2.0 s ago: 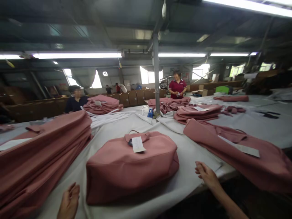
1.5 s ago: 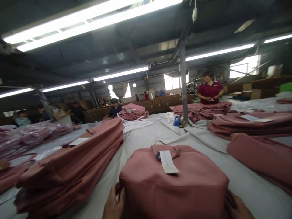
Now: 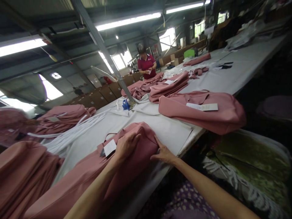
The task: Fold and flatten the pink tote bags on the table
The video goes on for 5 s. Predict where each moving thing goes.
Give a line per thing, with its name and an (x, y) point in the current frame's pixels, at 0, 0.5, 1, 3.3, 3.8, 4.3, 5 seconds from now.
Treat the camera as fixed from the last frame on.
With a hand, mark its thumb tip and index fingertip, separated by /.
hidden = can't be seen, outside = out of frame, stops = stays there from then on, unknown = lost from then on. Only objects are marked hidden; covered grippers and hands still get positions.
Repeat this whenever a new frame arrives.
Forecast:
pink tote bag with tags: (107, 170) (92, 170) (117, 167) (66, 196) (81, 190) outside outside
left hand: (140, 137)/(136, 142) (136, 131)/(133, 134) (123, 170)/(123, 163) (110, 193)/(111, 194) (114, 203)/(115, 196) (106, 217)/(108, 204) outside
right hand: (149, 159)/(155, 136) (145, 139)/(151, 142) (158, 142)/(162, 143) unknown

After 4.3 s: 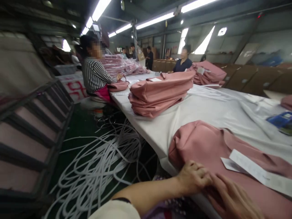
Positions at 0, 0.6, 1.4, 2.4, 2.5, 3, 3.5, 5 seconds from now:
pink tote bag with tags: (233, 167) (232, 170) (234, 167) (225, 169) (225, 169) (213, 161) (214, 162) (265, 187)
left hand: (208, 184)/(213, 180) (180, 144)/(178, 144) (182, 140)/(178, 140) (195, 175)/(206, 165) (208, 186)/(212, 174) outside outside outside
right hand: (212, 191)/(209, 175) (200, 158)/(193, 153) (193, 174)/(189, 162) (245, 207)/(244, 189) outside outside outside outside

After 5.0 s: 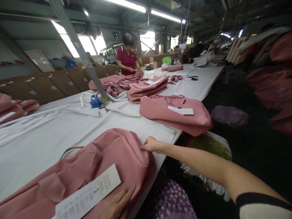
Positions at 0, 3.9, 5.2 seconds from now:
pink tote bag with tags: (89, 182) (89, 190) (88, 204)
left hand: (126, 204)/(133, 187) outside outside

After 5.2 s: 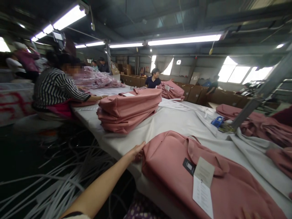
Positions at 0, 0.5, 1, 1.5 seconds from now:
pink tote bag with tags: (201, 182) (198, 170) (204, 182) (197, 183)
left hand: (146, 141)/(145, 152) (149, 146)/(145, 152) (173, 177)/(177, 161) (168, 177)/(172, 164)

